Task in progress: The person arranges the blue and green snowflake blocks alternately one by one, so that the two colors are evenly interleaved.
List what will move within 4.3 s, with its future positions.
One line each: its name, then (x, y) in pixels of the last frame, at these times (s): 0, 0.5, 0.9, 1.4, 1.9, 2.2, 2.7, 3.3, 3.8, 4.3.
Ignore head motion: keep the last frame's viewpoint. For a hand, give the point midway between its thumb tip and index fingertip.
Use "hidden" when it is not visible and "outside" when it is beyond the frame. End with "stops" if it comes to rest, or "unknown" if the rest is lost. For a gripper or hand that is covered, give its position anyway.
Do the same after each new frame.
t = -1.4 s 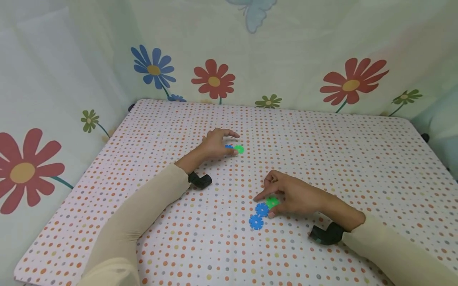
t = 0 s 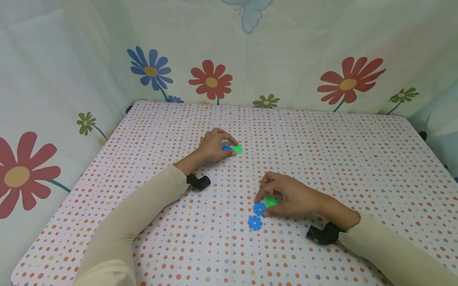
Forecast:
blue snowflake block: (259, 209) (258, 210) (258, 209) (255, 212) (255, 213) (256, 213) (256, 214) (257, 187) (257, 167) (254, 154)
right hand: (269, 211) (268, 212) (268, 210) (268, 207) (264, 214) (264, 215) (265, 216) (265, 189) (266, 168) (263, 155)

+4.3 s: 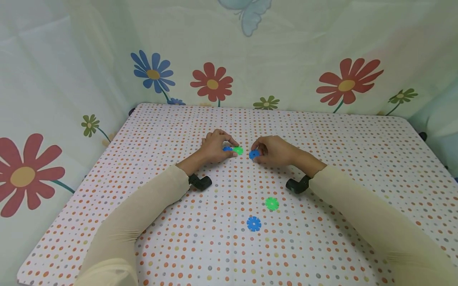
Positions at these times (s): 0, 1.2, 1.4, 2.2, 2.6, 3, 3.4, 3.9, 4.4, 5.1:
blue snowflake block: (255, 155) (249, 148) stops
left hand: (248, 150) (248, 150) (247, 150) (247, 150) (247, 150) (248, 150) (248, 150) (249, 149) (257, 149) (258, 150)
right hand: (263, 155) (258, 149) (258, 149) (257, 150) (257, 150) (257, 149) (263, 156) (273, 182) (281, 202) (281, 203)

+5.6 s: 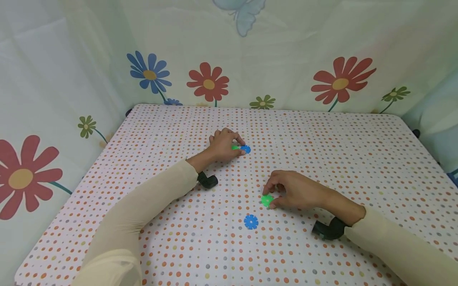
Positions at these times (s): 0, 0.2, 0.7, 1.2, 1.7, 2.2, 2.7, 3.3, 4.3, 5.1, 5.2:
green snowflake block: (267, 200) (267, 200) (268, 200) (265, 203) (264, 200) (263, 202) (264, 204) (263, 205) (260, 184) (258, 149) (257, 148)
right hand: (277, 202) (277, 202) (278, 201) (273, 206) (272, 202) (271, 203) (274, 206) (272, 207) (270, 184) (267, 149) (267, 148)

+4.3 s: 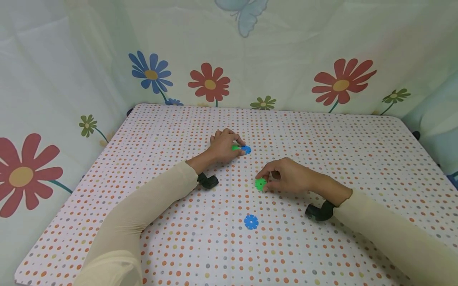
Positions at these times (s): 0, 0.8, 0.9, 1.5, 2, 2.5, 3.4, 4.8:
green snowflake block: (260, 184) (258, 150) stops
right hand: (270, 185) (267, 149) stops

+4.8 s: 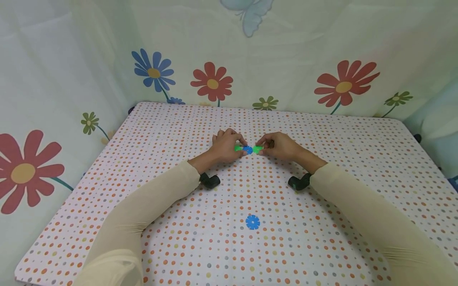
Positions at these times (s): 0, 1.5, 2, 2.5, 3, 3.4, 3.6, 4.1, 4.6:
left hand: (257, 149) (256, 149) (256, 149) (256, 149) (257, 150) (265, 147) stops
right hand: (268, 149) (269, 149) (268, 149) (268, 148) (267, 146) (264, 159) (264, 172) (263, 215) (261, 222)

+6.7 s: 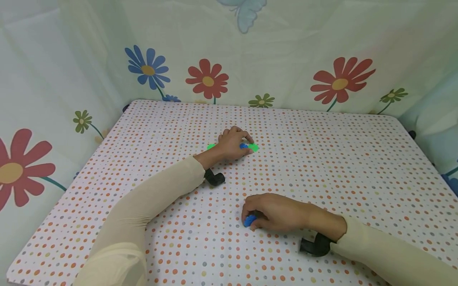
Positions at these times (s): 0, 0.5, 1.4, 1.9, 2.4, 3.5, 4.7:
blue snowflake block: (249, 221) (249, 218) (248, 214) (255, 194) (267, 167) (267, 146) (264, 146)
right hand: (256, 226) (251, 220) (255, 217) (262, 196) (275, 169) (274, 147) (273, 146)

